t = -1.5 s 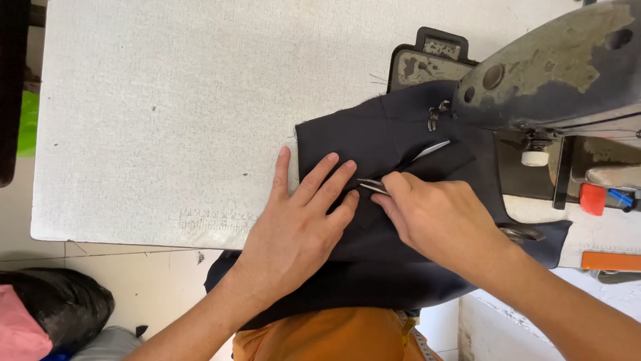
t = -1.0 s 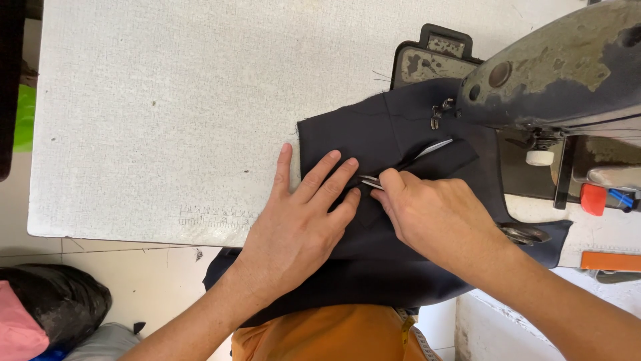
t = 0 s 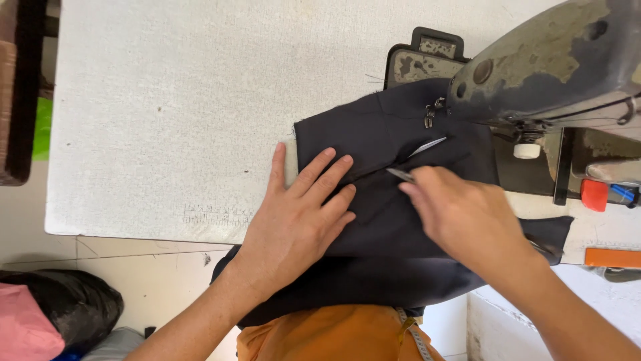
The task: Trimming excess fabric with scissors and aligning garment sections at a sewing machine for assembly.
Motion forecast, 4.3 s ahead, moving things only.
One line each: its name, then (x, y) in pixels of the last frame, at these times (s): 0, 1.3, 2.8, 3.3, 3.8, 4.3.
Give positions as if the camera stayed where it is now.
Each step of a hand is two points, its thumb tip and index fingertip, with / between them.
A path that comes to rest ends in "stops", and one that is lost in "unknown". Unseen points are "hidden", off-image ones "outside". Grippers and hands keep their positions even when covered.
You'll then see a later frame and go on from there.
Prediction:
large metal tailor's scissors: (475, 213) (549, 187) (577, 200) stops
dark fabric trouser panel with pocket slit: (391, 236) (224, 130) (407, 63) (386, 86) (369, 90) (367, 100)
left hand: (354, 215)/(350, 191) (252, 1)/outside (379, 131)/(384, 82) (349, 203)/(351, 197) (334, 217)/(335, 196) (336, 189)/(325, 181)
right hand: (408, 188)/(427, 190) (526, 178)/(539, 159) (410, 269)/(414, 237) (364, 282)/(374, 244) (336, 255)/(343, 213) (339, 251)/(345, 211)

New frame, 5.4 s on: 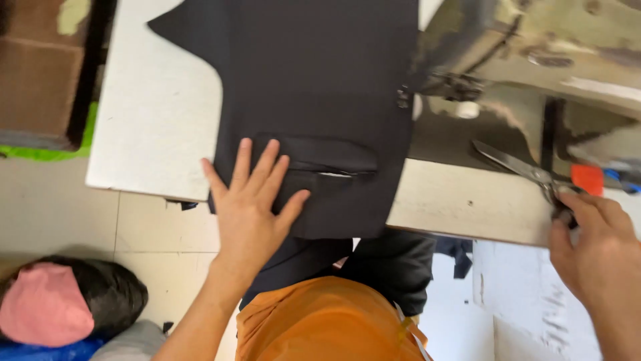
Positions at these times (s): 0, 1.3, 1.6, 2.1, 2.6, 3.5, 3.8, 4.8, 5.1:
large metal tailor's scissors: (542, 178) (387, 186) (384, 189) (378, 191) (377, 189) (535, 181) (536, 166) stops
dark fabric trouser panel with pocket slit: (316, 85) (294, 76) (297, 79) (300, 77) (302, 78) (350, 95) (347, 91) stops
left hand: (306, 190)/(289, 160) (304, 189)/(255, 135) (306, 191)/(253, 136) (308, 193)/(249, 135) (309, 192)/(251, 135) (331, 192)/(326, 177) (330, 176)/(327, 177) (323, 174)/(317, 174) (333, 166)/(329, 165)
right hand: (567, 216)/(565, 190) (408, 226)/(433, 185) (406, 228)/(432, 181) (401, 232)/(429, 184) (398, 224)/(428, 180) (515, 223)/(558, 245) (476, 212)/(481, 198) (327, 226)/(321, 187) (328, 226)/(321, 189)

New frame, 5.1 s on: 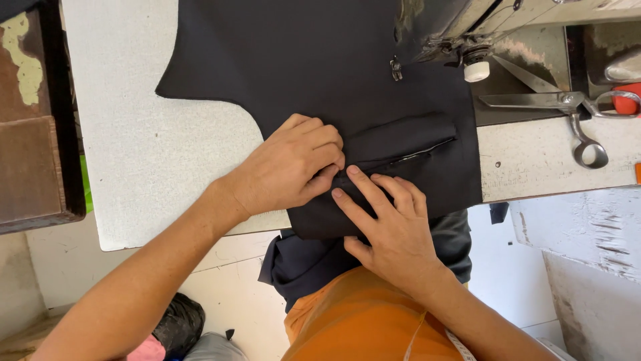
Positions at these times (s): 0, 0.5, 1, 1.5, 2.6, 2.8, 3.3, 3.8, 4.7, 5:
large metal tailor's scissors: (567, 100) (567, 100) (563, 142) (458, 188) (443, 215) (443, 215) (443, 205) (388, 166) (370, 158) (371, 159)
dark fabric trouser panel with pocket slit: (330, 80) (328, 71) (330, 103) (325, 108) (321, 110) (323, 109) (320, 110) (276, 106) stops
left hand: (339, 168)/(334, 168) (344, 182)/(341, 175) (349, 205)/(332, 184) (349, 207)/(328, 185) (346, 208)/(325, 186) (346, 208)/(325, 186) (342, 213)/(321, 187) (304, 224)/(279, 196) stops
right hand: (351, 227)/(333, 193) (440, 179)/(442, 142) (509, 132)/(505, 110) (376, 198)/(398, 196) (365, 205)/(377, 205) (363, 205)/(379, 207) (368, 205)/(382, 201) (317, 202)/(338, 194) (310, 207)/(328, 198) (310, 206)/(329, 198)

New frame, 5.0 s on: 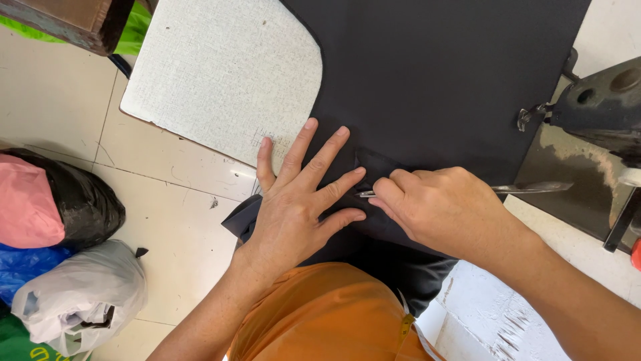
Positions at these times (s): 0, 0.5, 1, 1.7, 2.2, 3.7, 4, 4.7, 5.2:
large metal tailor's scissors: (469, 191) (466, 195) (578, 251) (607, 251) hidden (623, 264) (629, 261) stops
dark fabric trouser panel with pocket slit: (426, 90) (428, 92) (450, 109) (366, 133) (358, 184) (459, 250) (461, 251) (460, 244) (452, 249)
left hand: (365, 210)/(366, 172) (364, 211)/(365, 172) (398, 162)/(396, 125) (351, 142)/(349, 146) (432, 154)/(443, 97) (470, 181)/(462, 177) (472, 185)/(503, 136) (473, 217)/(436, 155) (441, 152)/(457, 102)
right hand: (377, 197)/(402, 202) (385, 189)/(400, 203) (549, 227)/(554, 204) (336, 265)/(328, 229) (375, 266)/(383, 217) (589, 248)/(605, 233) (456, 239)/(488, 202) (419, 241)/(468, 189) (423, 243)/(475, 197)

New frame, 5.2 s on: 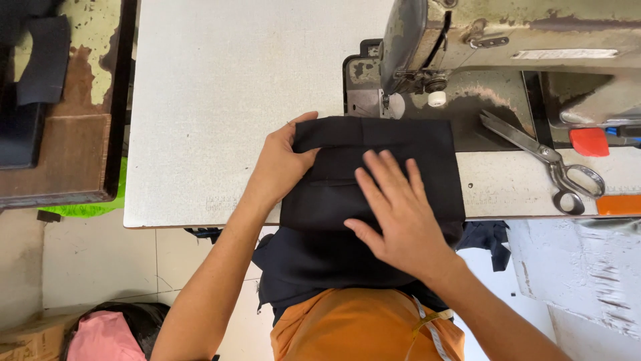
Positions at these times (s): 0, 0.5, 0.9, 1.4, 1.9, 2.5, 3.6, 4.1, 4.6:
dark fabric trouser panel with pocket slit: (361, 216) (364, 223) (363, 224) (360, 227) (360, 214) (352, 216) (356, 224) (355, 216) (321, 283)
left hand: (323, 153)/(318, 117) (347, 168)/(348, 135) (333, 153)/(338, 128) (322, 174)/(333, 145) (319, 163)/(331, 166) (388, 192)/(400, 175) (371, 164)/(375, 150) (325, 159)/(317, 155) (206, 307)/(257, 268)
right hand: (348, 223)/(356, 170) (341, 189)/(338, 194) (327, 171)/(327, 181) (330, 177)/(330, 182) (384, 161)/(399, 128) (393, 139)/(398, 157) (395, 153)/(393, 146) (410, 145)/(410, 142) (399, 272)/(380, 268)

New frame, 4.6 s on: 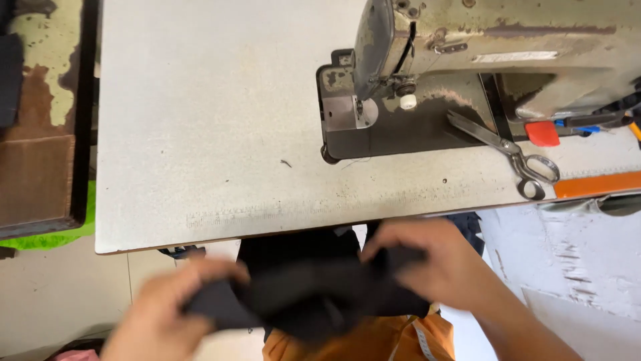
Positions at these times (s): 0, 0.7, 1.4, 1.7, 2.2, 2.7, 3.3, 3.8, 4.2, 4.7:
dark fabric trouser panel with pocket slit: (311, 286) (310, 196) (303, 214) (298, 215) (305, 213) (284, 203) (291, 208) (253, 188) (257, 180) (304, 186)
left hand: (192, 326)/(244, 278) (315, 174)/(313, 161) (317, 167)/(313, 158) (319, 156)/(315, 157) (335, 156)/(325, 158) (288, 147)/(278, 145) (262, 133)/(265, 128) (245, 121)/(272, 126) (267, 130)/(262, 130) (319, 145)/(320, 152)
right hand: (385, 267)/(367, 264) (355, 117)/(366, 107) (328, 200)/(326, 171) (307, 235)/(309, 194) (313, 220)/(313, 212) (337, 252)/(331, 240) (389, 241)/(382, 218) (281, 271)/(299, 276) (303, 208)/(308, 180) (350, 188)/(354, 165)

